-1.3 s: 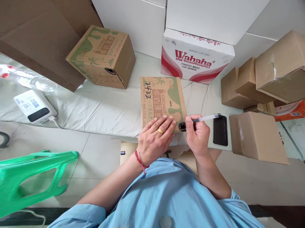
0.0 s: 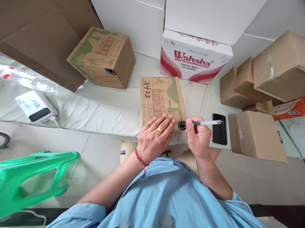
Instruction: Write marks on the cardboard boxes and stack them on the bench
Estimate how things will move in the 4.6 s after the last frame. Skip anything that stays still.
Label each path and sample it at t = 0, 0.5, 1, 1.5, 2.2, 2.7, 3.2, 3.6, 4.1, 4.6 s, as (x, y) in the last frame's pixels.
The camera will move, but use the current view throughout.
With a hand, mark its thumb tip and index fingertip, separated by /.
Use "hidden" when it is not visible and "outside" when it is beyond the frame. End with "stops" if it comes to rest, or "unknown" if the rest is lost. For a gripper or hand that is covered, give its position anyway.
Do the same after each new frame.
black and clear pen: (203, 123) (201, 124) (203, 124) (218, 129) (192, 129) stops
black smartphone: (219, 129) (219, 129) (219, 129) (219, 129) (219, 127) (216, 128) (213, 129) (200, 127) (194, 129) (213, 125)
left hand: (172, 131)/(177, 121) (172, 131)/(176, 122) (172, 131)/(176, 122) (172, 131)/(176, 121) (175, 127)/(179, 118) (171, 129)/(176, 118) (179, 126)/(181, 114) (180, 127)/(182, 114) (179, 126)/(180, 109) (180, 126)/(179, 110)
right hand: (188, 120)/(186, 125) (185, 120)/(184, 125) (187, 123)/(186, 128) (205, 122)/(202, 118) (213, 134)/(227, 128) (208, 135)/(223, 133) (207, 135)/(219, 128) (193, 142)/(212, 123) (185, 143)/(206, 125) (204, 134)/(221, 126)

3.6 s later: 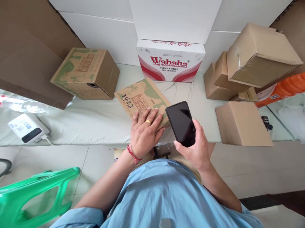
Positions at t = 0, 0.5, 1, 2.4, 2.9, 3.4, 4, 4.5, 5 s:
green-printed coconut carton marked 2422: (143, 103) (143, 102) (145, 103) (101, 142) (73, 115) (74, 110) stops
black smartphone: (182, 124) (174, 127) (200, 121) (203, 125) stops
plain taped cardboard box with a black corner mark: (261, 56) (261, 56) (261, 56) (261, 56) (261, 56) (261, 56) (261, 56) (257, 54) (242, 64)
left hand: (163, 127)/(164, 114) (162, 126)/(160, 110) (164, 126)/(160, 111) (107, 174)/(93, 172) (103, 136)/(96, 145) (137, 133)/(135, 133) (142, 127)/(140, 123) (142, 127)/(141, 123) (143, 128)/(144, 121)
right hand: (176, 139)/(191, 118) (169, 142)/(185, 121) (192, 130)/(208, 120) (140, 134)/(137, 115) (152, 135)/(146, 133) (188, 139)/(185, 131) (265, 96)/outside outside/(264, 76) (265, 98)/(255, 84)

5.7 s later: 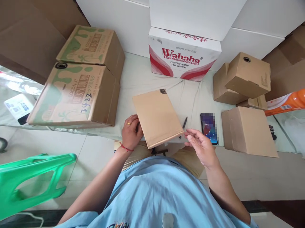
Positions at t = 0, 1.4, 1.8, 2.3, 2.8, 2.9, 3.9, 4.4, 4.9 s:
plain taped cardboard box with a black corner mark: (158, 118) (170, 111) (176, 114) (181, 111) (169, 112) (167, 112) (157, 118) (154, 121) (152, 132)
left hand: (142, 124)/(143, 120) (149, 146)/(139, 120) (164, 142)/(168, 113) (148, 113)/(145, 106) (126, 122)/(128, 116) (126, 126)/(127, 119) (123, 128)/(123, 120) (101, 128)/(116, 132) (105, 130)/(121, 127)
right hand: (188, 135)/(186, 131) (188, 131)/(181, 128) (192, 131)/(186, 133) (199, 124)/(197, 123) (192, 121)/(188, 127) (189, 121)/(187, 127) (186, 134)/(184, 125) (185, 132)/(186, 118) (181, 127)/(181, 120)

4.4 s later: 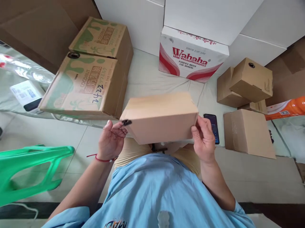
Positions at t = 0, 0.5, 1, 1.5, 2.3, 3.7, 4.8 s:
black and clear pen: hidden hidden (189, 119) (189, 119) (187, 120) (178, 89) (177, 89)
plain taped cardboard box with a black corner mark: (161, 117) (157, 127) (162, 122) (167, 123) (166, 123) stops
left hand: (111, 120)/(124, 125) (117, 121)/(129, 120) (147, 104)/(147, 100) (149, 106)/(150, 108) (172, 123)/(176, 113) (162, 107)/(165, 99) (163, 108)/(166, 100)
right hand: (192, 129)/(195, 114) (188, 123)/(187, 118) (184, 146)/(190, 131) (191, 126)/(187, 123) (192, 123)/(190, 124) (170, 93)/(171, 93) (170, 95)/(169, 96)

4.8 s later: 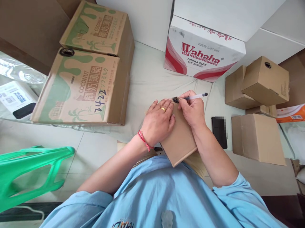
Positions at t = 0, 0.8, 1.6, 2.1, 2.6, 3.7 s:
black and clear pen: (193, 97) (200, 97) (199, 126) (210, 125) stops
plain taped cardboard box with a black corner mark: (174, 130) (174, 130) (177, 131) (176, 132) (191, 127) (187, 122)
left hand: (173, 115)/(176, 104) (173, 115)/(176, 104) (175, 114)/(178, 105) (168, 129)/(157, 109) (187, 125)/(179, 104) (189, 149)/(200, 138)
right hand: (180, 100)/(180, 101) (188, 97)/(188, 99) (207, 126)/(202, 118) (191, 142)/(189, 125) (204, 141)/(203, 129) (210, 137)/(221, 132)

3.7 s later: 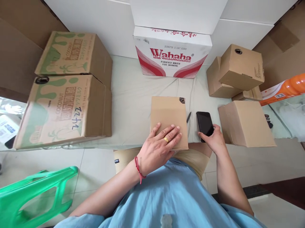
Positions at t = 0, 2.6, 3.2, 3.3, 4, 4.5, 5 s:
plain taped cardboard box with a black corner mark: (169, 122) (157, 123) (120, 107) (118, 104) (126, 85) (120, 77) (117, 68)
left hand: (174, 148)/(182, 135) (139, 144)/(143, 133) (114, 134)/(106, 135) (115, 131)/(105, 129) (132, 114)/(113, 102) (137, 106)/(119, 95) (134, 103)/(120, 91)
right hand: (199, 132)/(211, 125) (175, 147)/(175, 128) (138, 130)/(135, 106) (135, 125)/(132, 102) (141, 109)/(144, 89) (131, 102)/(135, 86) (139, 102)/(141, 87)

